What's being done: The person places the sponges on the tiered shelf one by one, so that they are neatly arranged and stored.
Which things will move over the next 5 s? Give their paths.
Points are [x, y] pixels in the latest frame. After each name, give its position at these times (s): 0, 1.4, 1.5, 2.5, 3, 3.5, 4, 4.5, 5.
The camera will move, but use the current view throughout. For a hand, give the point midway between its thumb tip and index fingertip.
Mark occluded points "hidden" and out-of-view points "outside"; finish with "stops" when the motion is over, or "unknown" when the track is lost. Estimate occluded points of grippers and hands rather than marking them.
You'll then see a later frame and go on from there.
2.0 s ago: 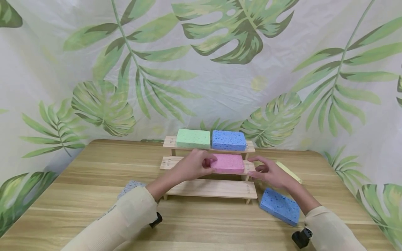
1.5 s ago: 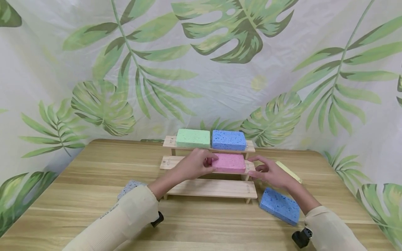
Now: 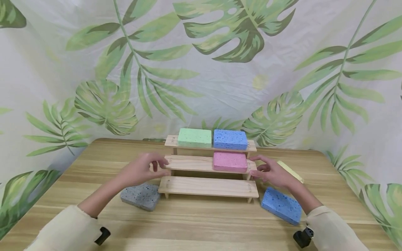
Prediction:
gray speckled sponge: [141, 196] [139, 183] [139, 183] [141, 181] [139, 175] [136, 168] [138, 163] [137, 161] [147, 163]
left hand: [162, 169] [127, 179] [127, 178] [136, 182] [134, 176] [130, 170] [130, 166] [128, 163] [138, 166]

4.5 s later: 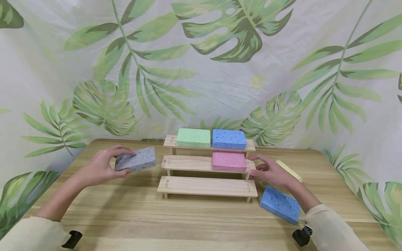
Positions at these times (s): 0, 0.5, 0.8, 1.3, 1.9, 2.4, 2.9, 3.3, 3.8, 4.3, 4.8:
gray speckled sponge: [136, 160] [146, 162] [154, 164] [167, 165] [178, 165] [187, 164] [189, 164] [190, 164] [191, 161] stops
left hand: [127, 163] [137, 166] [144, 167] [156, 167] [168, 166] [177, 167] [179, 166] [173, 166] [173, 163] stops

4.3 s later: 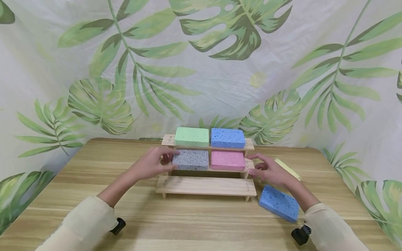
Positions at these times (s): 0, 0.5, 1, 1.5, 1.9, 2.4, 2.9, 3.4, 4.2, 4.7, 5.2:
blue sponge: [279, 204] [279, 204] [279, 204] [279, 204] [279, 204] [279, 204] [279, 201] [281, 197] [274, 194] [262, 190] [245, 185]
left hand: [172, 160] [171, 160] [162, 159] stops
right hand: [239, 164] [239, 164] [238, 164] [240, 163] [257, 172] [257, 195] [258, 197] [260, 193] [256, 190] [245, 186] [231, 184]

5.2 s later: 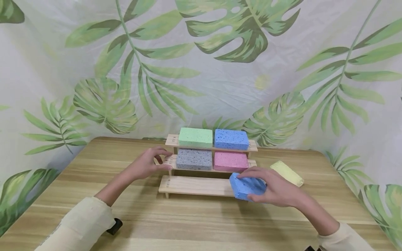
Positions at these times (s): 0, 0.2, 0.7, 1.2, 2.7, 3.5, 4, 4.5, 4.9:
blue sponge: [248, 187] [242, 186] [228, 187] [214, 187] [193, 188] [191, 184] stops
right hand: [234, 186] [230, 185] [217, 186] [204, 187] [193, 190] [194, 186] [193, 183] [193, 183] [198, 184]

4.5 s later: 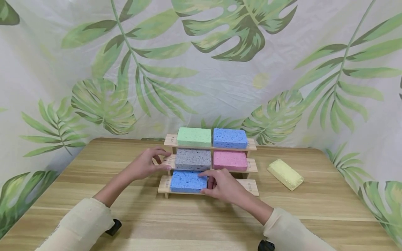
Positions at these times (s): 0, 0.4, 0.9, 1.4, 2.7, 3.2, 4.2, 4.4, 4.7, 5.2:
yellow sponge: [285, 174] [285, 174] [285, 174] [285, 174] [285, 174] [285, 174] [278, 171] [278, 170] [276, 173] [266, 182]
right hand: [192, 183] [197, 184] [229, 182] [269, 174] [280, 179] [279, 178] [274, 173] [275, 173] [274, 176] [265, 186]

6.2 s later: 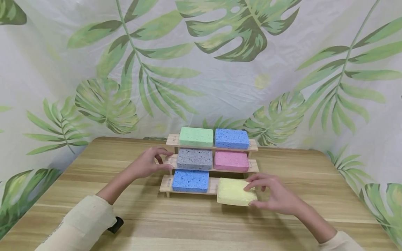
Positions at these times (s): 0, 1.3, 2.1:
yellow sponge: [237, 192] [233, 187] [232, 184]
right hand: [238, 196] [236, 192] [234, 186]

